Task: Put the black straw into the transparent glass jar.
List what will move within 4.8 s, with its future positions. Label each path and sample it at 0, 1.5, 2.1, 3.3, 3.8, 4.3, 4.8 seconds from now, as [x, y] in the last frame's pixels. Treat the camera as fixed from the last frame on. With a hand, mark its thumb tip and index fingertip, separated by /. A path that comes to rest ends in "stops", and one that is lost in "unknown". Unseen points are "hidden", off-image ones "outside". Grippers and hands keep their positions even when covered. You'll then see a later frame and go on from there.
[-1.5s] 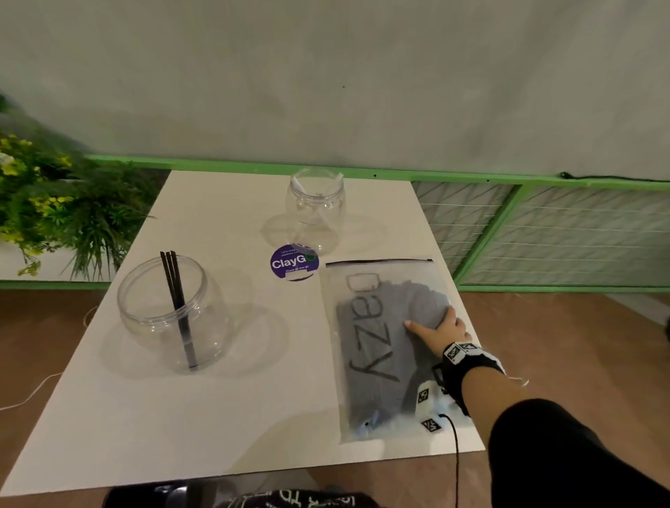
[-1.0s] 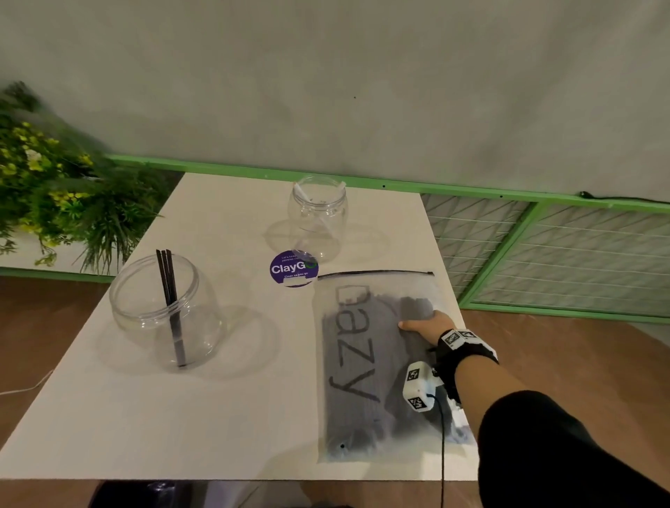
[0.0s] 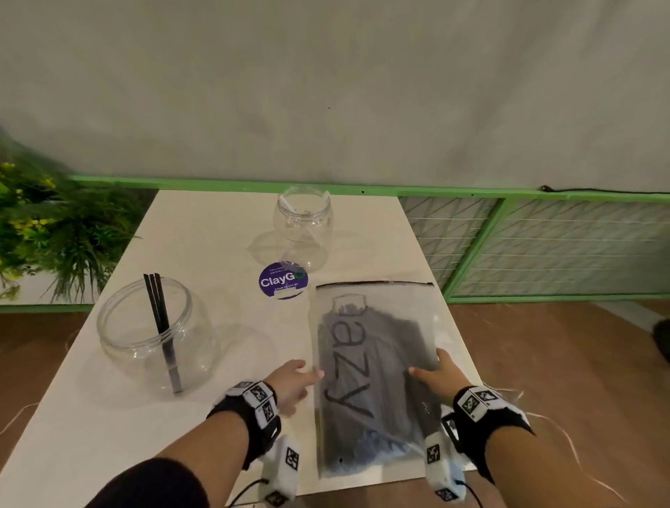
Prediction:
frosted Dazy zip bag: [377, 375] [213, 367] [198, 396] [240, 366] [228, 377] [228, 378] [213, 387]
left hand: [321, 372]/[309, 364] [71, 355]/[88, 333] [33, 353]/[32, 346] [87, 314]/[93, 306] [49, 352]/[59, 324] [29, 350]/[44, 337] [17, 360]/[33, 347]
right hand: [408, 370]/[426, 355] [294, 299]/[300, 295] [304, 273]/[301, 270] [340, 261]/[342, 261] [337, 262]/[337, 263] [338, 254]/[339, 255] [201, 353]/[216, 334]

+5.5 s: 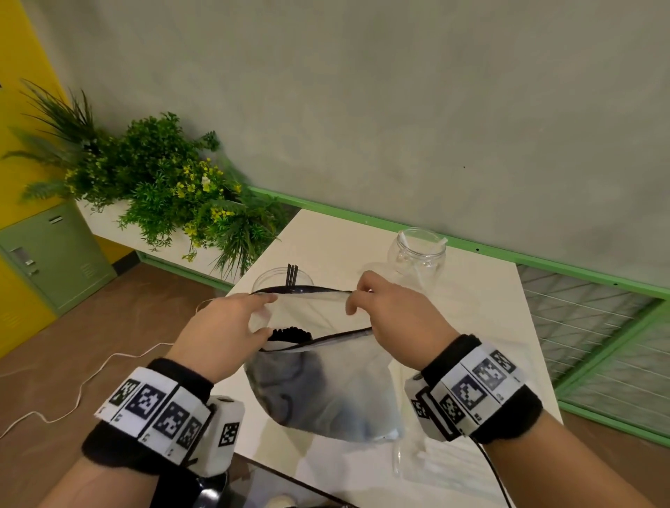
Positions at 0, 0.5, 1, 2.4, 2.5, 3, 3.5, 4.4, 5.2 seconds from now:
frosted Dazy zip bag: [325, 369] [319, 371] [323, 377] [316, 403] [318, 403] [321, 407] [321, 397] [327, 379] [311, 393]
bundle of black straws: [291, 336] [302, 341] [313, 343] [327, 368] [331, 368] [345, 368] [357, 356] [347, 325] [336, 328]
left hand: [271, 325]/[279, 290] [278, 331]/[275, 274] [297, 337]/[297, 281] [299, 362]/[313, 330] [288, 364]/[310, 327] [291, 364]/[314, 341] [291, 330]/[306, 313] [300, 339]/[304, 324] [322, 360]/[304, 337]
right hand: [376, 313]/[345, 305] [339, 358]/[351, 376] [363, 364]/[330, 342] [327, 402]/[324, 345] [333, 394]/[328, 346] [345, 386]/[344, 354] [356, 362]/[358, 355] [362, 345]/[363, 332] [332, 381]/[333, 374]

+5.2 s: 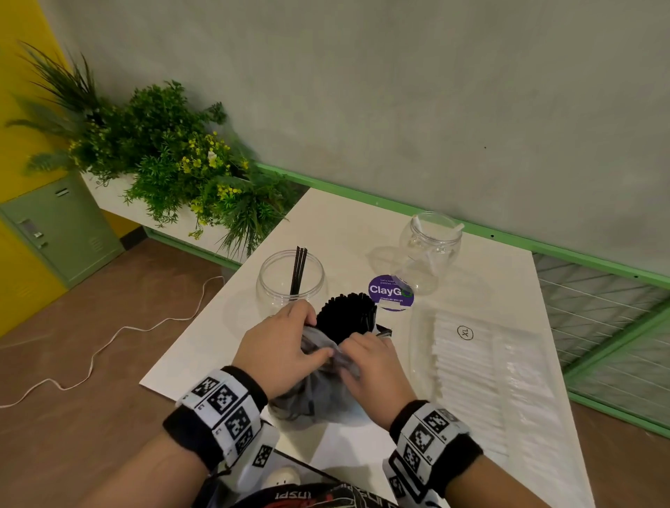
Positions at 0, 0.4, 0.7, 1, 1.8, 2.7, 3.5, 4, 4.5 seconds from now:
frosted Dazy zip bag: [319, 382] [320, 382] [322, 388] [318, 389] [321, 392] [311, 385] [310, 388] [310, 395] [324, 387]
bundle of black straws: [347, 316] [340, 327] [341, 331] [340, 329] [336, 333] [327, 330] stops
left hand: [332, 349]/[314, 325] [304, 352]/[303, 329] [302, 356]/[304, 337] [303, 356]/[314, 331] [311, 346]/[307, 309] [297, 337]/[281, 319] [301, 348]/[299, 329] [296, 360]/[299, 329] [283, 356]/[289, 337]
right hand: [341, 370]/[343, 363] [343, 391]/[347, 393] [351, 382]/[350, 369] [337, 390]/[328, 384] [336, 392]/[345, 379] [334, 391]/[334, 363] [337, 399]/[339, 396] [318, 388]/[327, 350] [344, 345]/[354, 338]

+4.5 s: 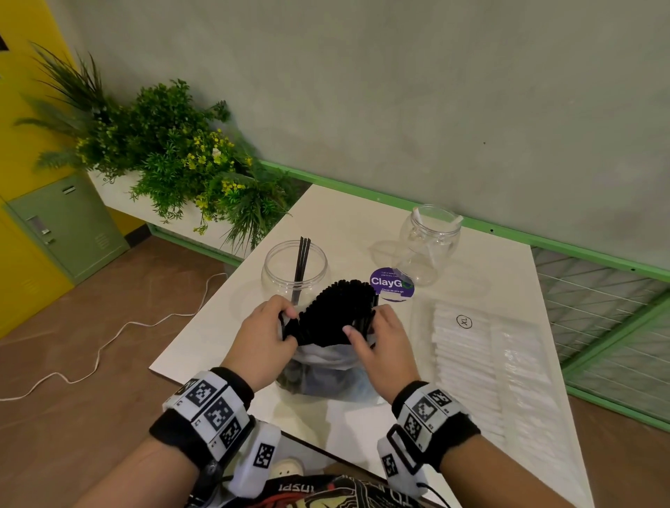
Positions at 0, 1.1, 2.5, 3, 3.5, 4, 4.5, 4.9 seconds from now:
frosted Dazy zip bag: [328, 366] [331, 359] [316, 364] [320, 357] [323, 357] [343, 357] stops
bundle of black straws: [335, 312] [336, 309] [323, 311] [334, 306] [338, 305] [342, 302] [346, 303] [348, 304]
left hand: [289, 337]/[295, 319] [283, 312]/[283, 311] [305, 350]/[279, 315] [321, 356]/[313, 319] [310, 360]/[313, 326] [314, 329]/[303, 312] [312, 339]/[311, 315] [315, 349]/[326, 321]
right hand: [347, 327]/[356, 321] [362, 311]/[365, 308] [332, 380]/[325, 366] [331, 359]/[336, 322] [330, 353]/[337, 334] [365, 304]/[374, 266] [382, 315]/[369, 288] [342, 322]/[363, 278]

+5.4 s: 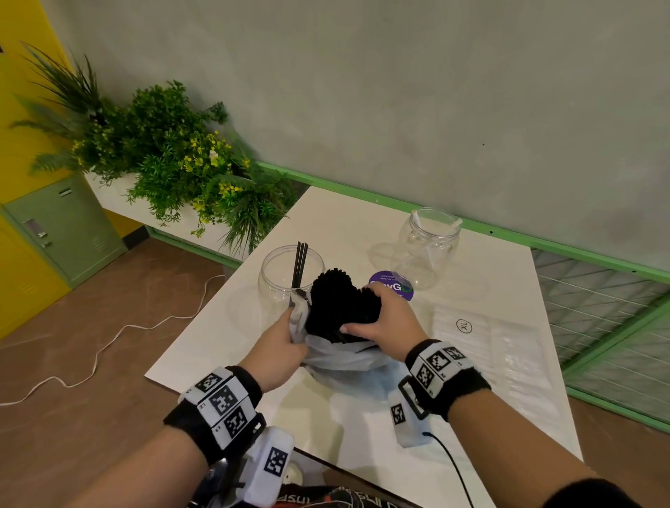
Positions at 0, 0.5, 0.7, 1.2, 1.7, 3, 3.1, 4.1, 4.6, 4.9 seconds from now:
frosted Dazy zip bag: [340, 358] [346, 357] [348, 360] [333, 355] [334, 356] [351, 362] [355, 362] [357, 362] [359, 362] [342, 360]
bundle of black straws: [340, 305] [346, 307] [347, 309] [350, 305] [337, 308] [351, 311] [354, 311] [354, 310] [355, 311] [360, 309]
left hand: [305, 348]/[316, 316] [300, 347]/[301, 334] [299, 348]/[301, 336] [312, 354]/[323, 314] [332, 327]/[302, 329] [323, 337]/[313, 331] [324, 338]/[314, 332] [319, 351]/[316, 333] [327, 352]/[320, 333] [329, 354]/[324, 329]
right hand: [339, 327]/[359, 299] [383, 295]/[387, 283] [379, 303]/[384, 285] [330, 379]/[336, 336] [348, 380]/[348, 363] [379, 319]/[392, 291] [387, 314]/[404, 270] [375, 304]/[375, 282] [386, 300]/[385, 278] [360, 354]/[346, 346]

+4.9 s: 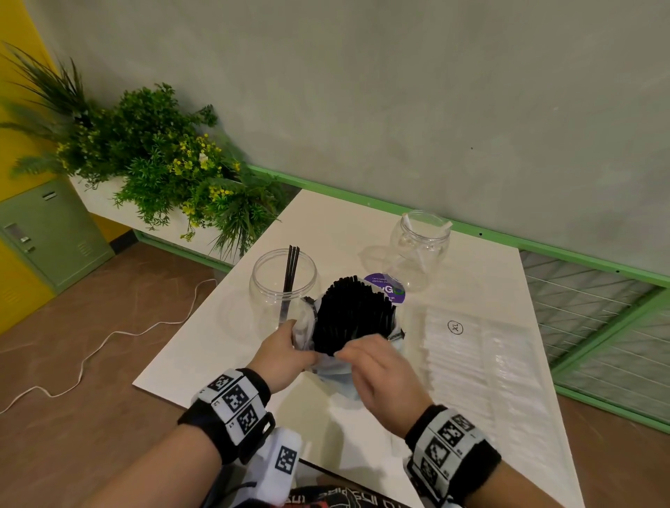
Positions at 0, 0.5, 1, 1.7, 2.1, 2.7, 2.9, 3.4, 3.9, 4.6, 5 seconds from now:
frosted Dazy zip bag: [335, 364] [327, 359] [326, 354] [342, 353] [357, 360] [358, 361] [341, 359] [335, 357] [334, 354] [336, 349] [359, 363]
left hand: [321, 359]/[316, 333] [313, 355]/[304, 326] [321, 359]/[327, 335] [313, 350]/[323, 309] [314, 351]/[316, 316] [313, 353]/[321, 326] [316, 355]/[324, 332] [329, 358]/[327, 355] [333, 356]/[333, 357] [332, 363]/[337, 357] [334, 358]/[321, 351]
right hand: [353, 358]/[338, 350] [338, 361]/[339, 337] [330, 350]/[341, 327] [349, 326]/[358, 317] [384, 305]/[380, 283] [388, 310]/[380, 285] [365, 342]/[350, 324] [346, 387]/[342, 353] [354, 394]/[345, 375] [350, 359]/[347, 347] [399, 313]/[402, 303]

